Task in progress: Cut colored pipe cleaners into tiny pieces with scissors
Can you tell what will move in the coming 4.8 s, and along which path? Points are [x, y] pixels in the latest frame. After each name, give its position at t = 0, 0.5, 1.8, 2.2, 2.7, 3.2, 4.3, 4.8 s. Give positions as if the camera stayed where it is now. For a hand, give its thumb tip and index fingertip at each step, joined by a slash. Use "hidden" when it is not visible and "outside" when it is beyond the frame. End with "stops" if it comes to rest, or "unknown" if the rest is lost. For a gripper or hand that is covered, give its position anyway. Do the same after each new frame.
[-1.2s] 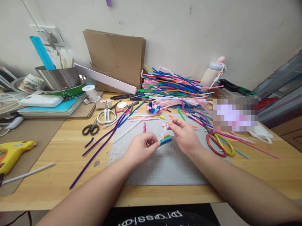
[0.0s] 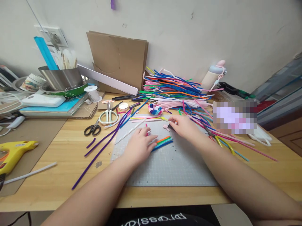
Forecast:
pale pink zigzag pipe cleaner: [166, 126] [160, 128] [160, 134] [165, 131] [167, 131] [168, 131] [151, 129] [151, 129]
left hand: [156, 143]/[159, 138] [154, 134]/[155, 130] [163, 134]/[157, 137] [161, 142]/[160, 145] [161, 143]/[160, 146] [160, 143]/[160, 146] [137, 128]/[138, 126] [139, 128]/[140, 126]
right hand: [169, 124]/[168, 123] [159, 133]/[157, 127] [161, 131]/[161, 132] [168, 122]/[168, 126] [171, 120]/[172, 123] [173, 119]/[173, 121] [157, 114]/[158, 115] [166, 119]/[167, 121]

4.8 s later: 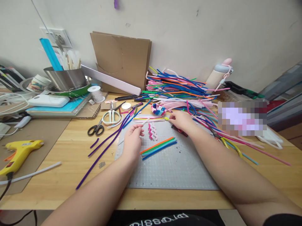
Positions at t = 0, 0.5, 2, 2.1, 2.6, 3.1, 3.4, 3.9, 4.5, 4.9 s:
yellow zigzag pipe cleaner: [167, 119] [160, 133] [167, 132] [168, 132] [171, 131] [172, 131] [169, 130] [158, 130] stops
left hand: [142, 129]/[143, 127] [163, 134]/[159, 132] [163, 140]/[162, 141] [162, 140]/[162, 142] [163, 141]/[162, 143] [162, 141]/[162, 143] [162, 138]/[161, 136] [147, 136]/[150, 132] [154, 142]/[153, 132] [152, 140]/[153, 136]
right hand: [169, 120]/[170, 121] [165, 134]/[165, 137] [171, 124]/[172, 125] [173, 123]/[174, 124] [177, 120]/[178, 124] [179, 118]/[181, 122] [172, 120]/[172, 124] [155, 120]/[154, 119] [160, 139]/[153, 134] [158, 141]/[155, 137]

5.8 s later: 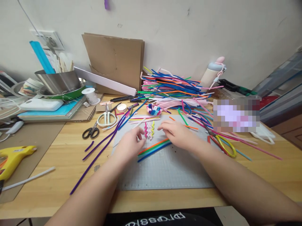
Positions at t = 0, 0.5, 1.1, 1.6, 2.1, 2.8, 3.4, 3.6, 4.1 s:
orange pipe cleaner: [154, 146] [158, 143] [158, 149] [158, 149] [158, 149] [158, 149] [158, 149] [158, 149] [163, 147]
green pipe cleaner: [154, 149] [158, 145] [160, 151] stops
light blue pipe cleaner: [155, 151] [159, 146] [160, 152] stops
dark blue pipe cleaner: [155, 153] [160, 148] [161, 154] stops
white-handled scissors: [107, 117] [107, 117] [107, 117] [107, 117] [106, 112] [107, 114] [176, 134] [191, 125] [188, 126]
red and yellow scissors: [220, 143] [220, 143] [220, 143] [220, 143] [214, 133] [208, 124] stops
left hand: [144, 139]/[145, 136] [150, 152]/[149, 150] [141, 138]/[140, 142] [128, 136]/[128, 134] [114, 121]/[115, 119] [110, 114]/[104, 110] [174, 150]/[176, 150] [159, 143]/[160, 144] [156, 150]/[154, 153]
right hand: [166, 131]/[157, 132] [170, 143]/[166, 141] [190, 117]/[191, 123] [218, 130]/[223, 134] unknown

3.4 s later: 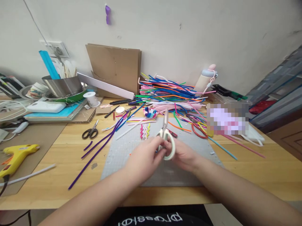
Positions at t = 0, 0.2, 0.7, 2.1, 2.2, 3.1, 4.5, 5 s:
orange pipe cleaner: [150, 148] [150, 148] [156, 148] [143, 153] [144, 149] [137, 128] [158, 128] [160, 128]
white-handled scissors: [165, 135] [179, 127] [179, 128] [174, 124] [176, 121] [163, 133] [187, 134] [187, 134]
red and black lighter: [173, 134] [173, 134] [173, 134] [173, 134] [173, 134] [173, 134] [164, 130] [166, 131]
left hand: [164, 150]/[166, 150] [152, 144]/[153, 144] [150, 151]/[148, 153] [152, 146]/[158, 153] [145, 136]/[154, 138] [149, 139]/[149, 139] [147, 141]/[149, 139] [146, 139]/[146, 141]
right hand: [162, 141]/[158, 141] [170, 137]/[169, 133] [171, 134]/[171, 134] [162, 135]/[166, 132] [164, 130]/[167, 126] [154, 138]/[158, 135] [154, 131]/[154, 132] [158, 130]/[157, 131]

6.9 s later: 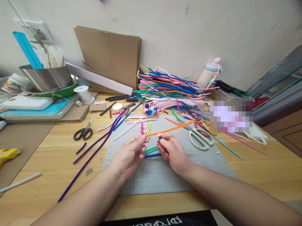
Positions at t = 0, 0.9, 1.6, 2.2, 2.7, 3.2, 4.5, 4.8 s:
orange pipe cleaner: [170, 129] [173, 135] [162, 134] [162, 138] [162, 145] stops
green pipe cleaner: [151, 149] [151, 149] [151, 149] [152, 149] [162, 156] [160, 160] [170, 131] [166, 139]
red and black lighter: [160, 138] [159, 139] [182, 137] [177, 135] [173, 141] [171, 154] [183, 129] [179, 126]
left hand: [148, 136]/[146, 139] [145, 136]/[146, 139] [144, 135]/[143, 138] [145, 151]/[143, 149] [151, 159]/[152, 161] [152, 158]/[153, 161] [150, 143]/[150, 145] [147, 147]/[147, 150]
right hand: [159, 138]/[162, 143] [157, 140]/[159, 143] [174, 135]/[169, 132] [178, 136]/[173, 138] [172, 145]/[168, 146] [174, 157]/[169, 158] [169, 130]/[168, 130] [172, 134]/[173, 133]

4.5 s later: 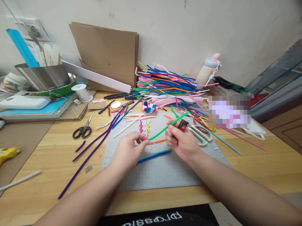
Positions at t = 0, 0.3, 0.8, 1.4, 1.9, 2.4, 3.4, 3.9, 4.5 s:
green pipe cleaner: [168, 127] [163, 136] [161, 139] [157, 115] [164, 116] [169, 123] [170, 120] [168, 119] [169, 121]
red and black lighter: [181, 125] [177, 123] [174, 130] [177, 132] [167, 127] [161, 134] stops
left hand: [148, 140]/[149, 142] [145, 144]/[146, 147] [144, 144]/[144, 147] [138, 131]/[137, 133] [138, 132]/[139, 134] [144, 137]/[145, 140] [152, 140]/[150, 143] stops
right hand: [167, 127]/[167, 127] [171, 131]/[172, 130] [170, 135]/[171, 135] [177, 119]/[173, 126] [167, 124]/[168, 130] [160, 135]/[163, 138] stops

